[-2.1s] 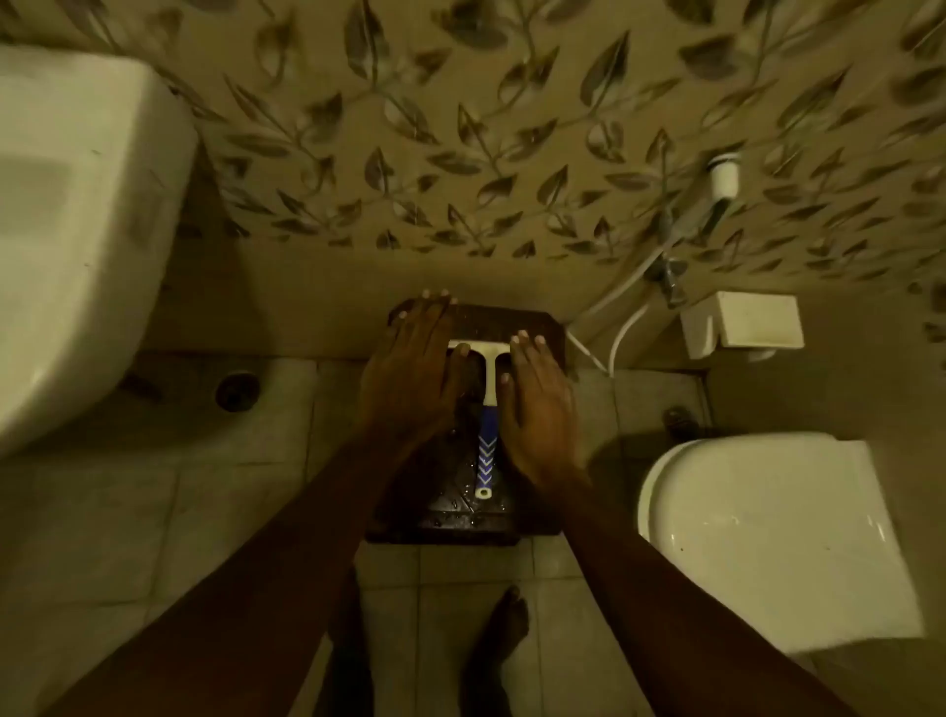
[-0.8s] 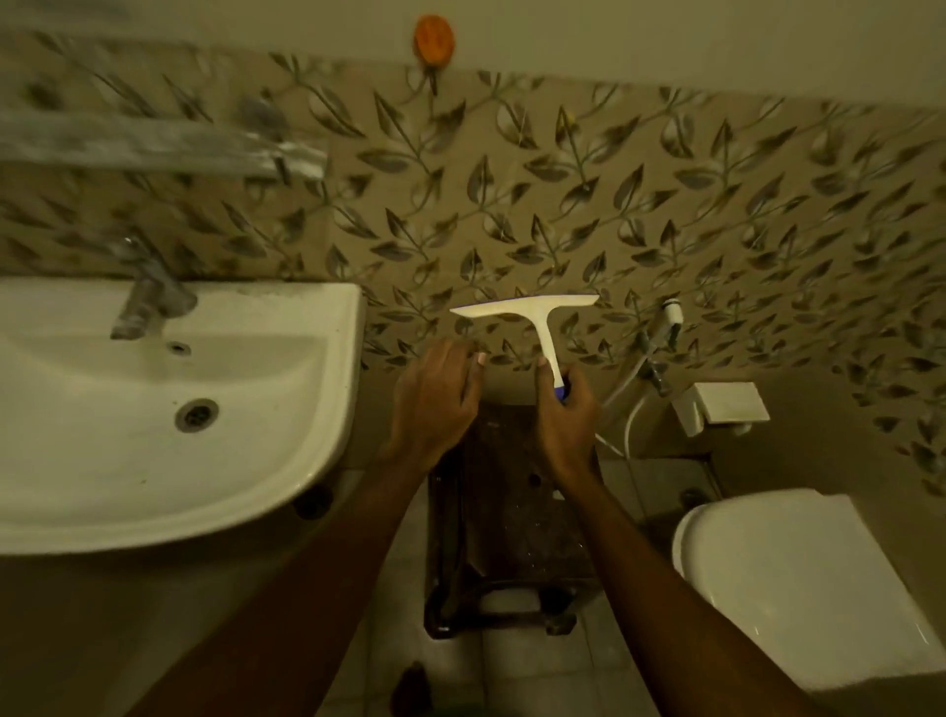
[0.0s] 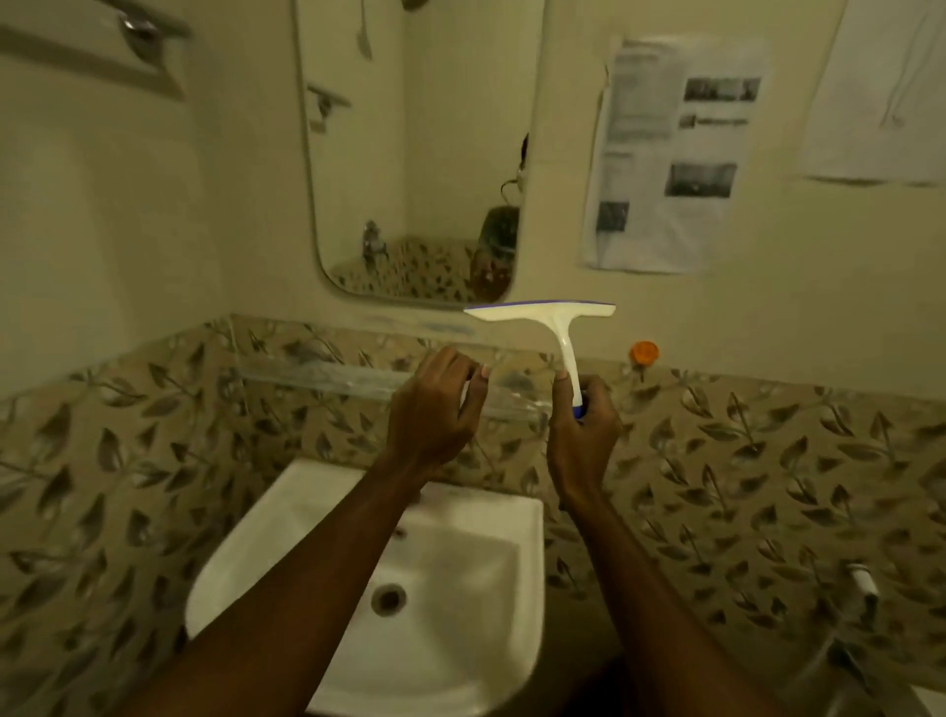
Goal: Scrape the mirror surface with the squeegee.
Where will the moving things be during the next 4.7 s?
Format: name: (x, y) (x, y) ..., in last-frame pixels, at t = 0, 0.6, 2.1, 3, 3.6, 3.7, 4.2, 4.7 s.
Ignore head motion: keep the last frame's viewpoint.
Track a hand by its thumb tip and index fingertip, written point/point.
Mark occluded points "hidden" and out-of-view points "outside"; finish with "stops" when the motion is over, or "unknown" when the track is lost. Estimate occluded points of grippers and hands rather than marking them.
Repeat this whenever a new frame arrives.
white squeegee with blue handle: (572, 373) (472, 168) outside outside outside (479, 9) outside outside
left hand: (479, 366)/(472, 382) (343, 146)/(337, 148) (290, 34)/(309, 80) (290, 38)/(310, 85) (292, 40)/(310, 85) stops
right hand: (562, 376)/(556, 394) (471, 178)/(476, 177) outside/(484, 15) outside/(476, 20) outside outside/(487, 33) outside outside/(484, 7)

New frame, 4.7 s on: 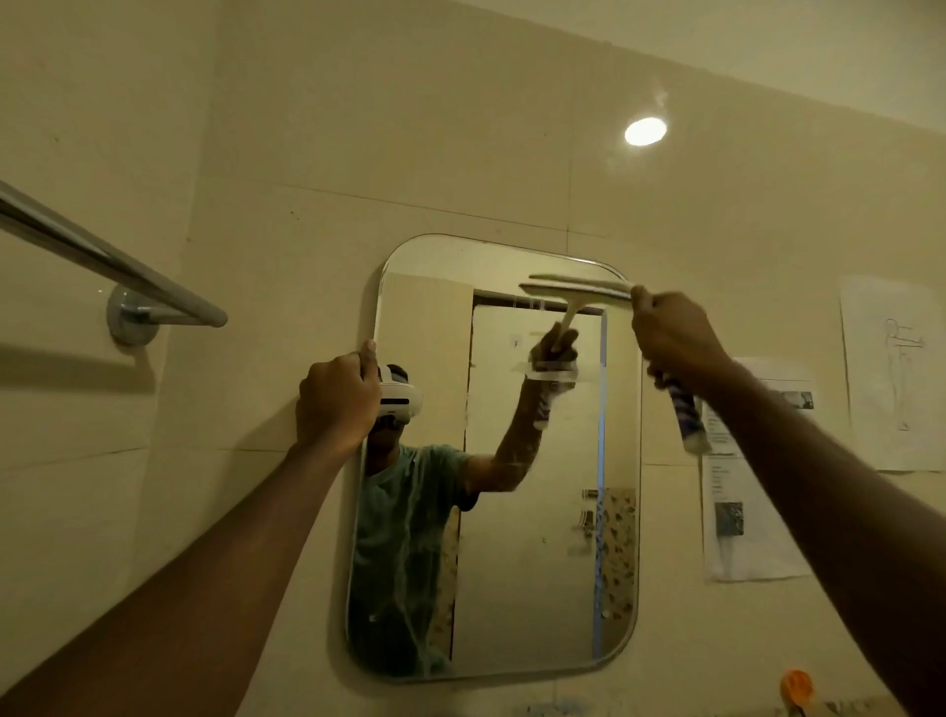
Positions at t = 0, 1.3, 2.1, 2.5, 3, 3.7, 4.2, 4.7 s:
white squeegee with blue handle: (645, 312) (654, 432) (647, 418) (637, 563) (638, 597) (639, 663) (639, 637) (644, 578)
left hand: (367, 338)/(363, 381) (369, 365)/(356, 400) (367, 368)/(359, 402) (365, 392)/(358, 420) (363, 392)/(358, 421) (357, 406)/(354, 431) stops
right hand: (637, 288)/(635, 329) (643, 412)/(636, 455) (636, 403)/(629, 442) (627, 560)/(610, 588) (629, 600)/(612, 619) (633, 670)/(619, 705) (635, 640)/(620, 682) (642, 576)/(629, 620)

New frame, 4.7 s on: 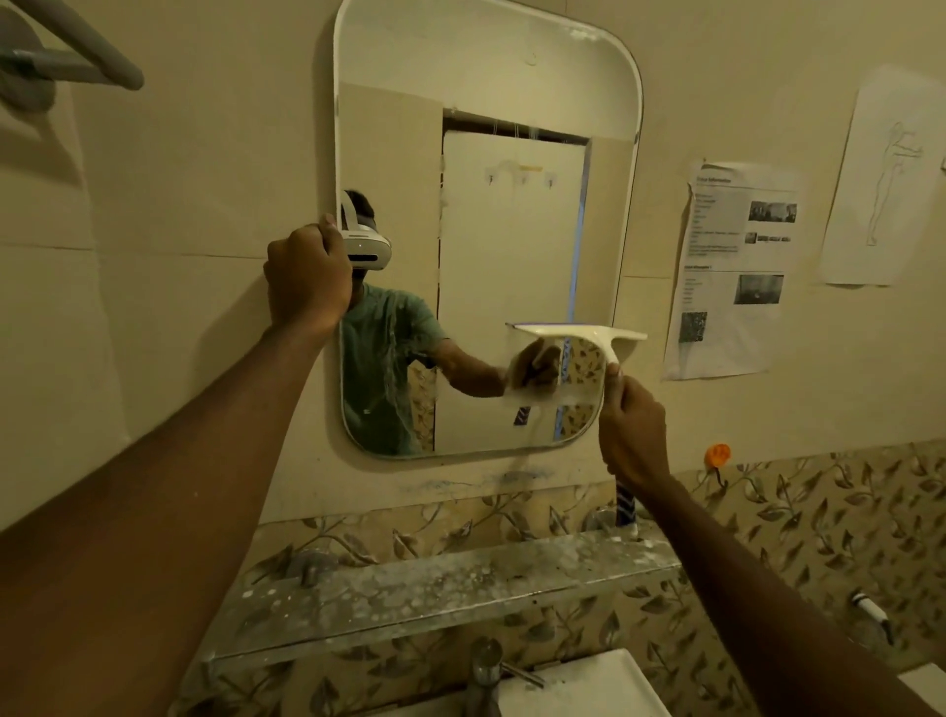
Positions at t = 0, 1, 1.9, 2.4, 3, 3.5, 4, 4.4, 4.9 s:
white squeegee with blue handle: (613, 370) (597, 486) (629, 81) (583, 216) (594, 151) (615, 75) (595, 163) (582, 251) (583, 266)
left hand: (324, 212)/(327, 239) (325, 214)/(325, 241) (327, 208)/(331, 249) (326, 209)/(335, 260) (326, 210)/(335, 262) (325, 210)/(335, 260) (320, 209)/(332, 261) (320, 213)/(332, 254) (327, 221)/(330, 254)
right hand: (612, 367)/(596, 403) (595, 488)/(586, 526) (629, 51)/(601, 117) (572, 201)/(560, 251) (586, 122)/(576, 182) (608, 38)/(601, 94) (581, 134)/(583, 189) (573, 229)/(570, 283) (573, 241)/(569, 297)

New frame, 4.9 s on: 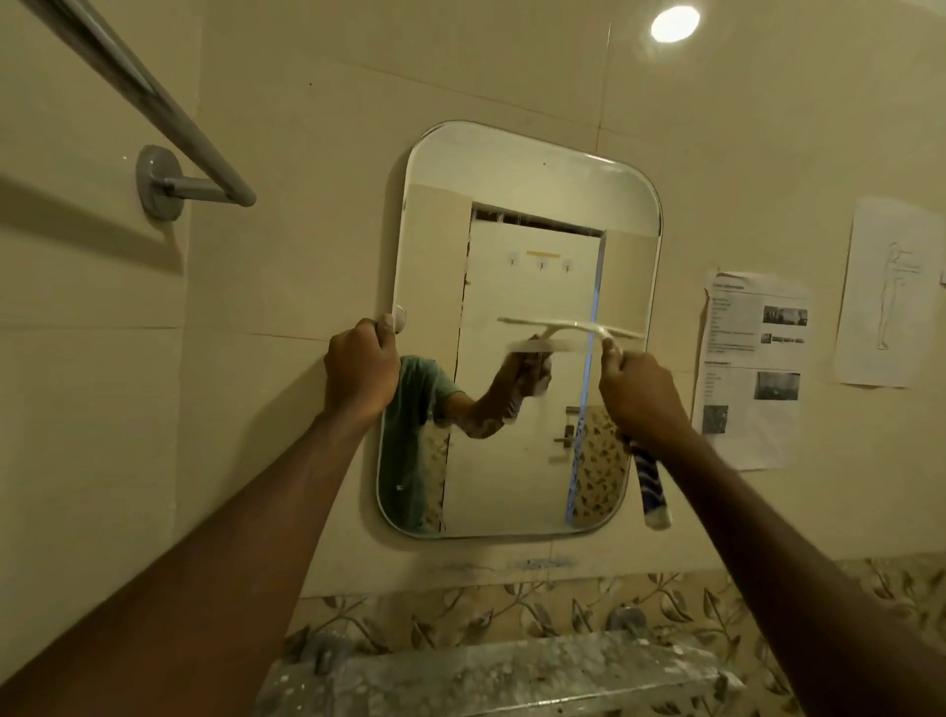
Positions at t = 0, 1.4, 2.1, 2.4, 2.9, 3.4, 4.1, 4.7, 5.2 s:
white squeegee with blue handle: (613, 362) (599, 469) (590, 498) (582, 538) (582, 574) (577, 556) (582, 465) (592, 203) (560, 329)
left hand: (383, 311)/(381, 337) (381, 330)/(383, 359) (381, 332)/(379, 355) (383, 333)/(380, 352) (382, 333)/(377, 354) (383, 333)/(378, 345) (383, 330)/(379, 359) stops
right hand: (604, 340)/(600, 389) (590, 458)/(578, 500) (586, 496)/(573, 535) (579, 532)/(570, 577) (578, 573)/(569, 616) (574, 557)/(563, 596) (581, 464)/(567, 510) (593, 174)/(574, 221) (550, 317)/(541, 359)

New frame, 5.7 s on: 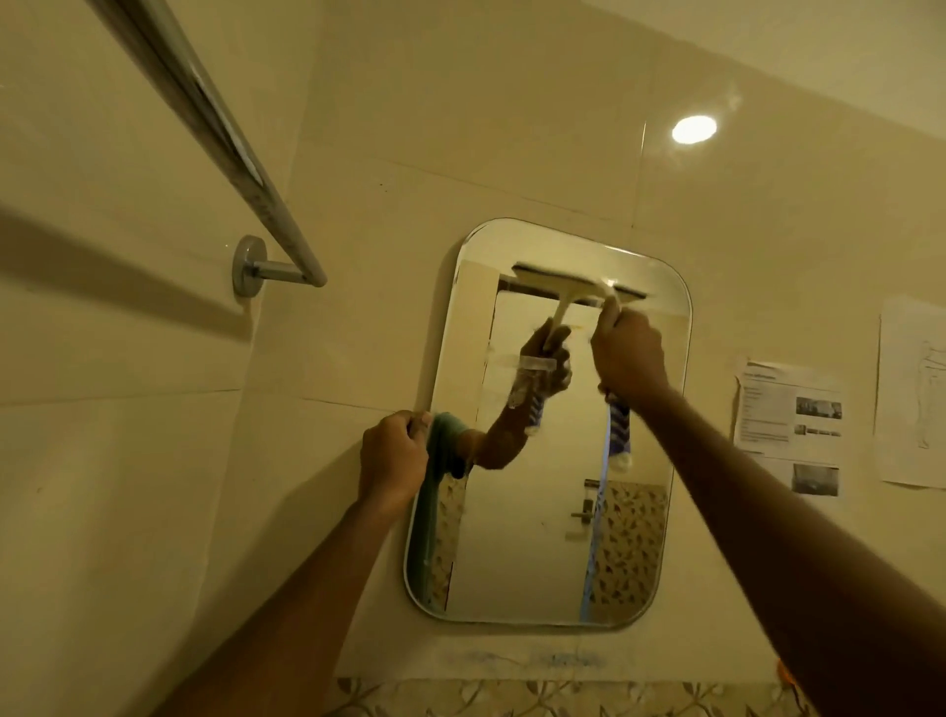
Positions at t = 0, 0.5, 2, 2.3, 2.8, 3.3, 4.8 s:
white squeegee with blue handle: (613, 319) (619, 338) (594, 460) (578, 585) (574, 575) (579, 534) (560, 683)
right hand: (609, 297)/(594, 340) (618, 315)/(606, 360) (588, 458)/(576, 498) (571, 586)/(555, 631) (569, 581)/(551, 619) (577, 535)/(560, 577) (554, 690)/outside

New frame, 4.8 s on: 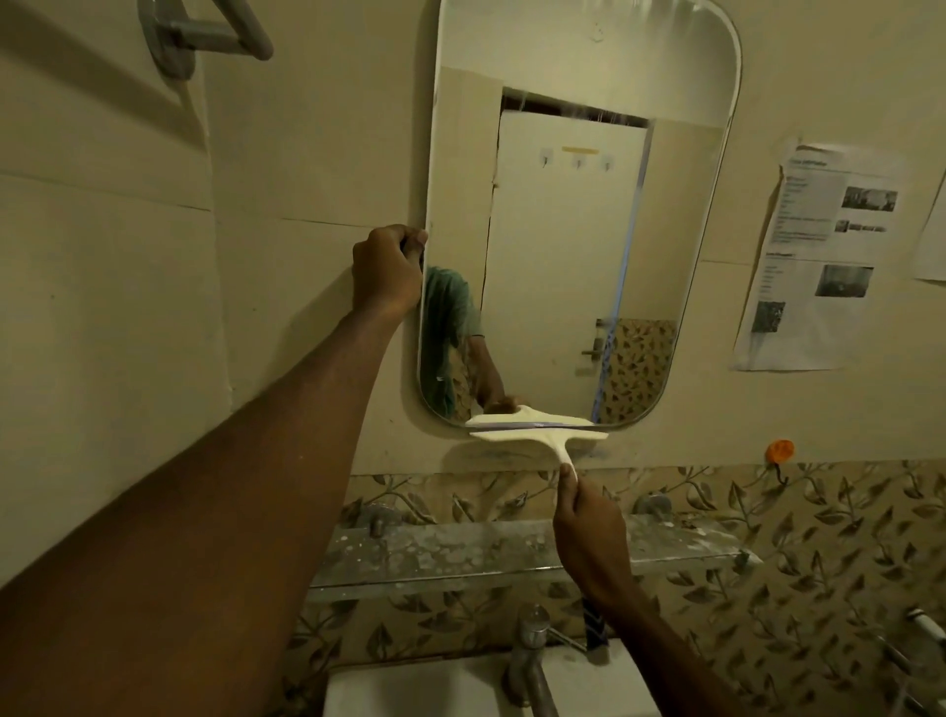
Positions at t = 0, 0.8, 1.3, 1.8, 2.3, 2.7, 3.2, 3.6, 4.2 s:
white squeegee with blue handle: (568, 467) (592, 458) (647, 115) (578, 83) outside (541, 218) (536, 267) (540, 269) (521, 313)
left hand: (421, 228)/(422, 237) (422, 228)/(424, 239) (419, 228)/(423, 237) (413, 217)/(422, 244) (396, 208)/(421, 258) (383, 210)/(423, 254) (377, 212)/(426, 243) (384, 225)/(425, 256) (394, 215)/(429, 250)
right hand: (563, 472)/(552, 509) (587, 462)/(578, 503) (652, 81)/(618, 143) (568, 62)/(549, 120) outside/(580, 35) (532, 197)/(522, 246) (526, 266)/(516, 308) (528, 264)/(519, 304) (515, 312)/(501, 349)

